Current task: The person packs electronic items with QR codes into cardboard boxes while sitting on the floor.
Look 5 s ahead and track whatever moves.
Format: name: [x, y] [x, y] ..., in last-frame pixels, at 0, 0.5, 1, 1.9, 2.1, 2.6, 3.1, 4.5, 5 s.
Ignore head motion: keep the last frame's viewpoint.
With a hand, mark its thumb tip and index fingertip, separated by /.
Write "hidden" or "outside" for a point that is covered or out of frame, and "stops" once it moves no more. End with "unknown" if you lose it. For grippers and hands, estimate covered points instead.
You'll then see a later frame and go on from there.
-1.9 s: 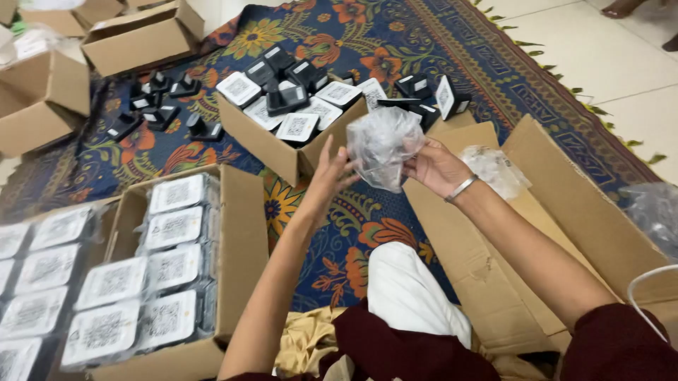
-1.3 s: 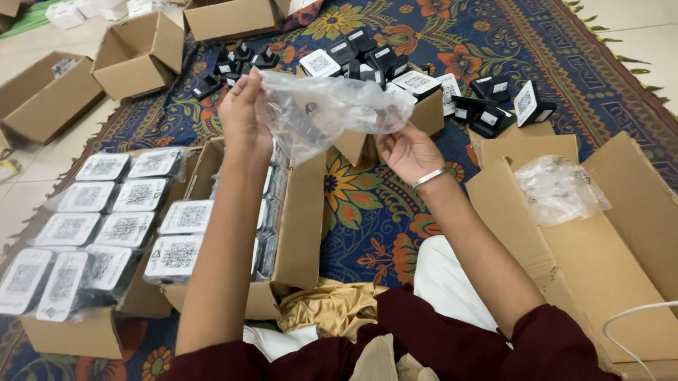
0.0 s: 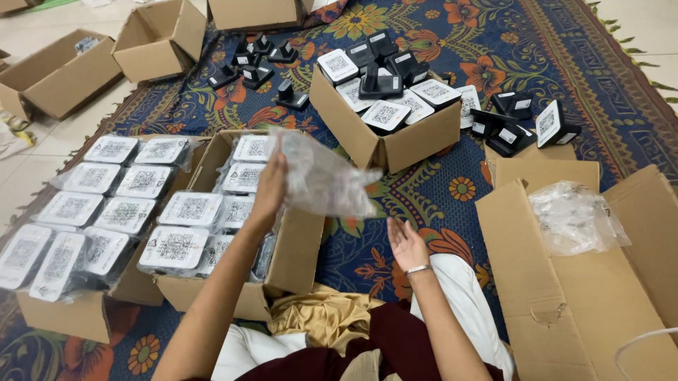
clear plastic bag: [323, 178] [337, 203] [341, 210] [351, 206] [369, 217] [387, 194] [434, 186] [313, 213] [316, 219]
black device with white QR code face: [509, 139] [509, 139] [509, 139] [509, 139] [509, 139] [509, 139] [491, 145] [337, 253] [338, 252]
left hand: [281, 156]/[278, 140] [321, 182]/[322, 173] [326, 190]/[331, 177] [362, 238]/[381, 210] [370, 247]/[382, 231] [364, 200]/[372, 184] [417, 180]/[425, 177] [300, 208]/[303, 188] [293, 213]/[303, 193]
right hand: [408, 221]/[395, 217] [385, 226]/[358, 218] [386, 219]/[373, 218] [385, 224]/[367, 209] [388, 223]/[381, 213] [431, 193]/[410, 187] [493, 145]/[512, 135] [337, 274]/[347, 232] [337, 275]/[356, 254]

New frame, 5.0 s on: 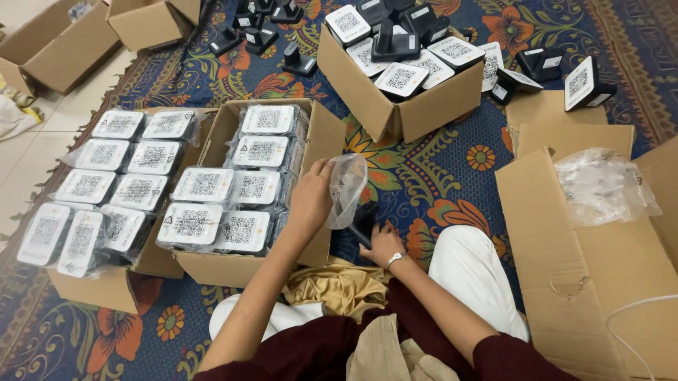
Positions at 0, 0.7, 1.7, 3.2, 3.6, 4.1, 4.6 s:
clear plastic bag: [346, 190] [453, 139] [386, 146] [388, 155] [385, 195] [351, 233] [375, 226]
black device with white QR code face: [363, 223] [498, 171] [479, 168] [401, 171] [383, 196] [353, 233] [368, 236]
left hand: [322, 184]/[332, 163] [389, 171]/[405, 138] [344, 151]/[368, 116] [412, 214]/[440, 184] [411, 234]/[446, 206] [324, 217]/[329, 200] [316, 185]/[312, 160]
right hand: [362, 246]/[381, 225] [494, 199]/[486, 191] [484, 199]/[471, 184] [418, 205]/[408, 197] [386, 225]/[392, 212] [347, 252]/[357, 250] [419, 203]/[427, 191]

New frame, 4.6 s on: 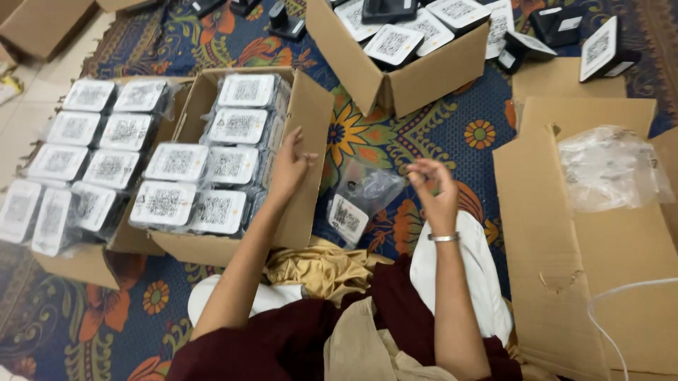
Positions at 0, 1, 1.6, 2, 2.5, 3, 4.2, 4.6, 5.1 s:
clear plastic bag: [362, 199] [348, 216] [363, 220] [295, 143] [216, 126] [216, 123] [187, 132] stops
black device with white QR code face: [355, 210] [349, 217] [363, 222] [294, 143] [216, 126] [215, 123] [187, 132] stops
clear plastic bag: hidden hidden hidden hidden hidden hidden [578, 181] [581, 193] [387, 172]
left hand: [305, 156]/[300, 129] [349, 181]/[343, 179] [351, 195]/[350, 184] [226, 175]/[206, 162] [223, 175]/[201, 158] [221, 171]/[203, 155] [537, 242]/[541, 229] [527, 234]/[547, 217] [335, 162]/[348, 160]
right hand: [408, 175]/[418, 161] [344, 217]/[357, 192] [371, 217]/[378, 193] [316, 147]/[322, 133] [225, 127]/[231, 122] [232, 147]/[225, 124] [539, 234]/[542, 206] [573, 213]/[568, 207] [419, 173]/[417, 158]

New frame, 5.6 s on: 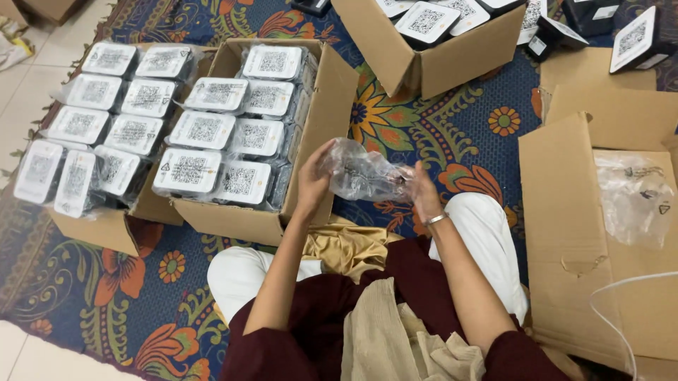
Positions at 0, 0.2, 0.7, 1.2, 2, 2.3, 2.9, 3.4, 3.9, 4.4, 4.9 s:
clear plastic bag: [366, 174] [360, 172] [363, 164] [357, 168] [367, 159] [370, 159] [373, 161] [379, 179] [398, 167] [401, 171] [378, 152]
black device with white QR code face: [426, 21] [426, 21] [426, 21] [426, 21] [426, 21] [426, 21] [426, 21] [426, 21] [426, 21] [426, 21] [442, 35]
left hand: [327, 177]/[332, 142] [316, 178]/[324, 137] [314, 157]/[319, 151] [308, 147]/[312, 150] [323, 149]/[311, 152] [334, 162]/[326, 153] [311, 163]/[305, 157] [348, 156]/[338, 167] [367, 154]/[348, 138] [390, 171]/[388, 159] [364, 154]/[368, 143]
right hand: [418, 165]/[395, 172] [404, 173]/[401, 177] [411, 163]/[401, 156] [389, 173]/[388, 147] [406, 162]/[407, 139] [408, 163]/[408, 138] [426, 159]/[414, 149] [418, 168]/[403, 180] [446, 171]/[434, 150] [436, 155]/[413, 149] [458, 40]/[467, 41]

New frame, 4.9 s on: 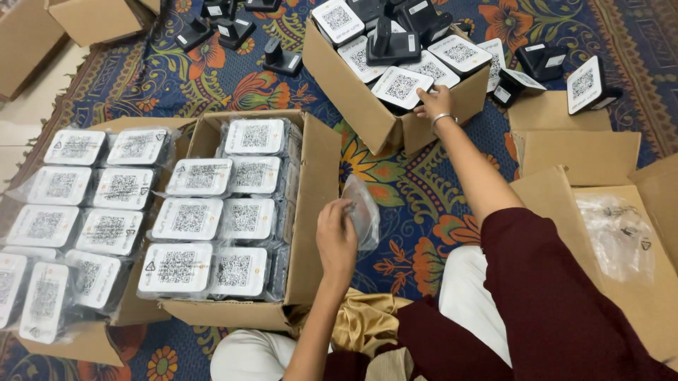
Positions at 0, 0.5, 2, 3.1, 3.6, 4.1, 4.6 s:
clear plastic bag: [361, 212] [355, 217] [381, 248] [393, 252] [370, 252] [376, 253] [385, 246]
black device with white QR code face: [403, 87] [420, 112] [374, 268] [382, 266] [364, 269] [367, 274] [379, 265]
left hand: [347, 214]/[350, 203] [335, 218]/[339, 197] [418, 259]/[428, 222] [385, 281]/[385, 274] [395, 280]/[393, 275] [355, 226]/[367, 220] [373, 225]/[360, 207]
right hand: [417, 88]/[425, 88] [446, 130]/[437, 130] [404, 248]/[406, 243] [416, 241]/[402, 238] [377, 244]/[375, 226] [404, 273]/[392, 253] [408, 251]/[431, 211]

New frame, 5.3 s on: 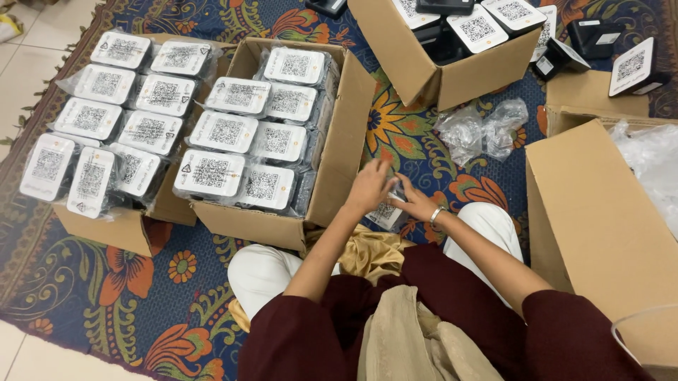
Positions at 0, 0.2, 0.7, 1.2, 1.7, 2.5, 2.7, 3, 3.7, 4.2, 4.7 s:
clear plastic bag: [389, 204] [389, 206] [399, 169] [331, 127] [273, 48] [251, 58] [241, 57] stops
black device with white QR code face: [387, 210] [388, 209] [399, 172] [331, 132] [276, 48] [251, 58] [241, 57] stops
crumpled clear plastic bags: [482, 130] [482, 130] [482, 130] [482, 130] [482, 130] [482, 130] [482, 130] [482, 130] [482, 130] [621, 121] [552, 153]
left hand: [390, 174]/[379, 161] [403, 200]/[396, 185] [382, 162]/[374, 163] [353, 163]/[333, 139] [285, 133]/[267, 116] [282, 135]/[270, 123] [272, 135]/[263, 124] [279, 138]/[271, 128] [474, 176]/[485, 164] [467, 162]/[472, 156] [443, 146]/[446, 140]
right hand: [388, 200]/[397, 171] [389, 203]/[397, 168] [410, 162]/[391, 174] [342, 128]/[336, 135] [284, 80]/[279, 22] [250, 82]/[244, 63] [294, 141]/[284, 119] [465, 148]/[456, 105] [579, 217]/[598, 162] [577, 207]/[579, 166] [498, 157]/[522, 143]

